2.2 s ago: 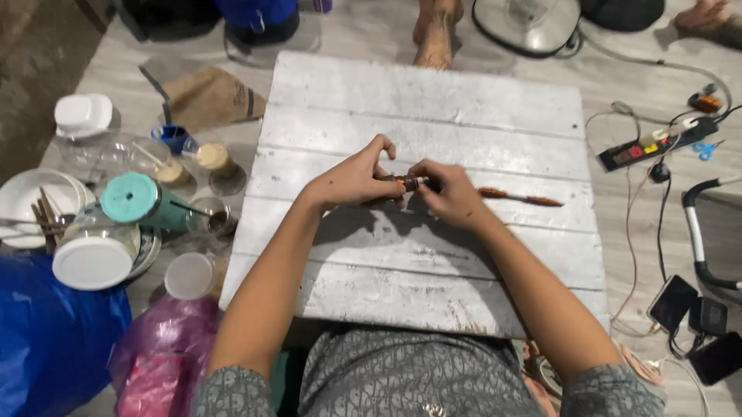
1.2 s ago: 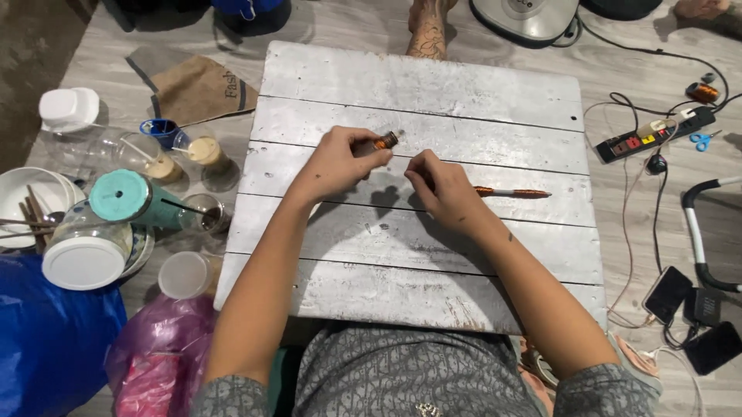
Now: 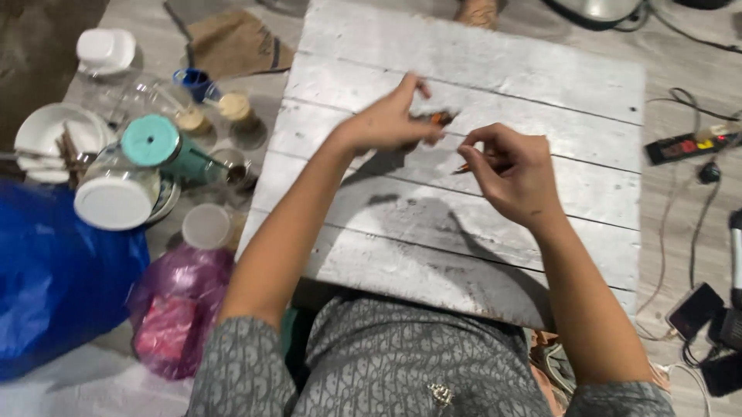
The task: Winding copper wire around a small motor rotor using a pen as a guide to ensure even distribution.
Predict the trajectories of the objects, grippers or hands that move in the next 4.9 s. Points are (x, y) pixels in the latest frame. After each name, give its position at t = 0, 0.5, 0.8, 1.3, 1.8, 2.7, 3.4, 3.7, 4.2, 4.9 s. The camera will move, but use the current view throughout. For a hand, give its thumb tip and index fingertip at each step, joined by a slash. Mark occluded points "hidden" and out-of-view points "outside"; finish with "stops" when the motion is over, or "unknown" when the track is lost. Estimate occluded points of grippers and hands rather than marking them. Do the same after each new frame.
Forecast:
small motor rotor with copper windings: (434, 118) (480, 155) (484, 168) (479, 161) (500, 167) (497, 155) (459, 136) (455, 136) (449, 151) (445, 155)
left hand: (438, 139)/(428, 98) (473, 169)/(467, 129) (481, 184)/(473, 146) (487, 186)/(480, 166) (508, 171)/(493, 147) (496, 172)/(486, 144) (460, 153)/(446, 118) (464, 155)/(448, 118) (458, 174)/(447, 132) (453, 175)/(442, 142)
right hand: (465, 144)/(468, 147) (473, 159)/(466, 152) (498, 144)/(502, 140) (445, 223)/(479, 125) (294, 355)/(258, 275) (410, 228)/(330, 214) (493, 177)/(511, 133) (464, 163)/(470, 135) (455, 173)/(457, 160) (456, 176)/(454, 123)

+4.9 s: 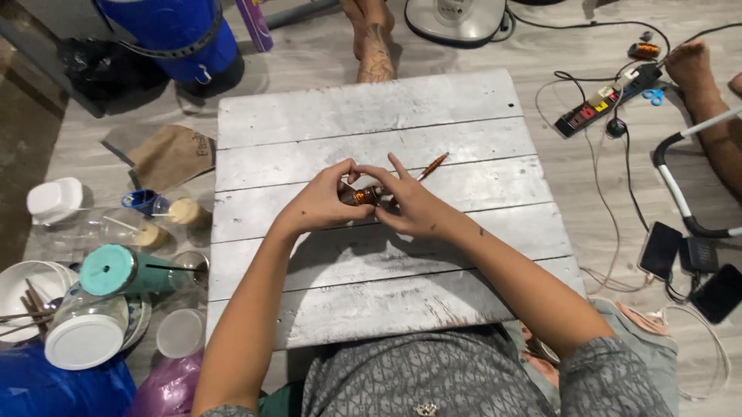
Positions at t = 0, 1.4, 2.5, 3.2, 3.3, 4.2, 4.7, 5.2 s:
small motor rotor with copper windings: (361, 196) (351, 179) (357, 188) (377, 231) (369, 217) (325, 160) (261, 141) (232, 140)
orange and silver pen: (422, 177) (422, 177) (422, 177) (422, 177) (422, 177) (407, 170) (439, 166) (481, 147)
left hand: (373, 210)/(355, 186) (368, 196)/(342, 175) (359, 199)/(342, 169) (371, 235)/(365, 206) (375, 221)/(359, 196) (342, 172)/(338, 173) (282, 152)/(279, 149) (248, 145)/(244, 147)
right hand: (380, 209)/(358, 168) (376, 191)/(370, 179) (373, 204)/(376, 206) (377, 205)/(381, 205) (375, 209)/(380, 208) (394, 182)/(388, 173) (415, 169)/(404, 148) (448, 135)/(442, 121)

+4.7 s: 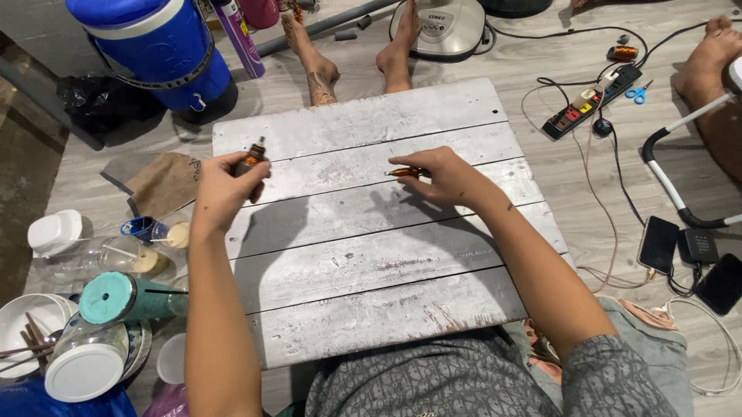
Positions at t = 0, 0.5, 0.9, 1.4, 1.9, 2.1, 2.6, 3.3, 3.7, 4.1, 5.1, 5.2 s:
small motor rotor with copper windings: (249, 160) (221, 161) (241, 156) (313, 173) (344, 193) (346, 196) (357, 212) (361, 210) (353, 206) (348, 187) (356, 190) (352, 184)
orange and silver pen: (422, 173) (463, 152) (454, 169) (437, 165) (453, 172) stops
left hand: (271, 168)/(267, 166) (237, 164)/(234, 166) (266, 164)/(261, 166) (331, 186)/(324, 175) (362, 205)/(340, 177) (363, 213)/(338, 185) (373, 238)/(353, 203) (366, 224)/(355, 200) (373, 223)/(351, 193) (357, 209)/(344, 190) (365, 208)/(359, 201) (362, 199)/(358, 195)
right hand: (401, 177)/(389, 158) (431, 142)/(425, 130) (420, 154)/(418, 139) (419, 158)/(422, 138) (358, 205)/(362, 199) (361, 208)/(372, 210) (367, 212)/(367, 209) (367, 211)/(371, 213) (368, 206)/(370, 206) (369, 201)/(371, 207) (375, 201)/(378, 202) (374, 202)/(378, 202)

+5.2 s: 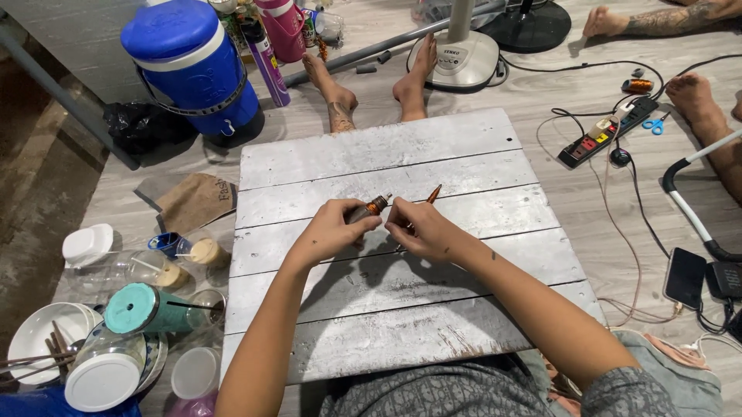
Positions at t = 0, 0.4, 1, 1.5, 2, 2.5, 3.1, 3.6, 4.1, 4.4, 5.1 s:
small motor rotor with copper windings: (368, 210) (359, 206) (302, 180) (256, 176) (325, 194) (344, 205) (362, 211) (391, 250) (364, 214) (364, 226) (375, 224)
orange and silver pen: (425, 204) (415, 215) (428, 190) (479, 181) (472, 186) (453, 192) (500, 195) stops
left hand: (377, 223)/(373, 221) (372, 219)/(368, 221) (318, 189)/(319, 190) (276, 182)/(275, 185) (342, 207)/(339, 212) (363, 220)/(356, 227) (380, 229)/(376, 222) (396, 269)/(388, 230) (367, 227)/(357, 194) (359, 228)/(365, 195) (378, 230)/(372, 215)
right hand: (388, 227)/(392, 227) (389, 240)/(390, 232) (417, 196)/(409, 189) (465, 174)/(467, 170) (458, 177)/(461, 176) (438, 192)/(435, 174) (385, 230)/(385, 232) (394, 223)/(398, 223) (394, 234)/(394, 232) stops

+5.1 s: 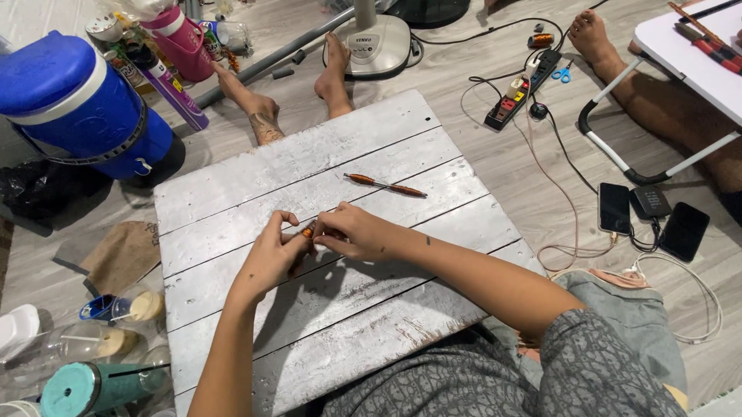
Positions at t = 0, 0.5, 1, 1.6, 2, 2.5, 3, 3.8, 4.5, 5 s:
small motor rotor with copper windings: (306, 234) (307, 234) (320, 247) (293, 225) (300, 239) (308, 240) (317, 252) (305, 227) (287, 221) (275, 211)
orange and silver pen: (385, 185) (385, 185) (385, 185) (385, 185) (385, 185) (385, 185) (385, 185) (385, 185) (385, 185) (356, 210)
left hand: (310, 240)/(301, 226) (310, 238)/(295, 228) (327, 262)/(311, 246) (300, 233)/(290, 207) (307, 250)/(292, 216) (316, 253)/(298, 217) (337, 264)/(315, 245) (305, 249)/(297, 230) (305, 231)/(297, 230) (290, 209)/(288, 213)
right hand: (319, 241)/(323, 242) (323, 237)/(323, 238) (318, 237)/(321, 236) (324, 230)/(325, 233) (326, 241)/(326, 247) (328, 239)/(323, 243) (323, 243)/(325, 242) (325, 236)/(315, 234) (326, 235)/(310, 229) (348, 215)/(335, 200)

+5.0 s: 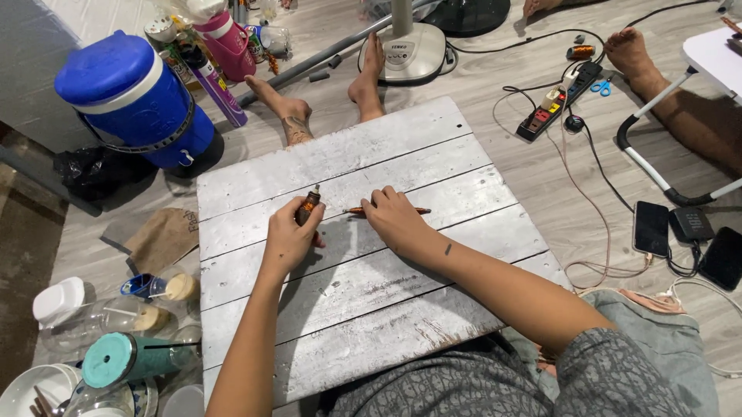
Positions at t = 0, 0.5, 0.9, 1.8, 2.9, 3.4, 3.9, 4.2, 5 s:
small motor rotor with copper windings: (307, 207) (242, 195) (188, 204) (275, 191) (329, 206) (318, 214) (332, 231) (349, 255) (324, 233)
orange and silver pen: (387, 211) (394, 185) (422, 166) (410, 189) (400, 196) stops
left hand: (321, 206)/(319, 210) (250, 187)/(260, 201) (193, 192)/(206, 197) (281, 187)/(291, 199) (345, 204)/(344, 207) (333, 213)/(319, 199) (347, 238)/(330, 210) (356, 268)/(342, 221) (336, 244)/(332, 242)
right hand: (376, 216)/(364, 200) (377, 190)/(371, 176) (412, 160)/(413, 150) (407, 189)/(412, 186) (357, 253)/(359, 254) (346, 226)/(341, 215) (350, 231)/(355, 233) (351, 238)/(353, 237) (348, 236)/(350, 239)

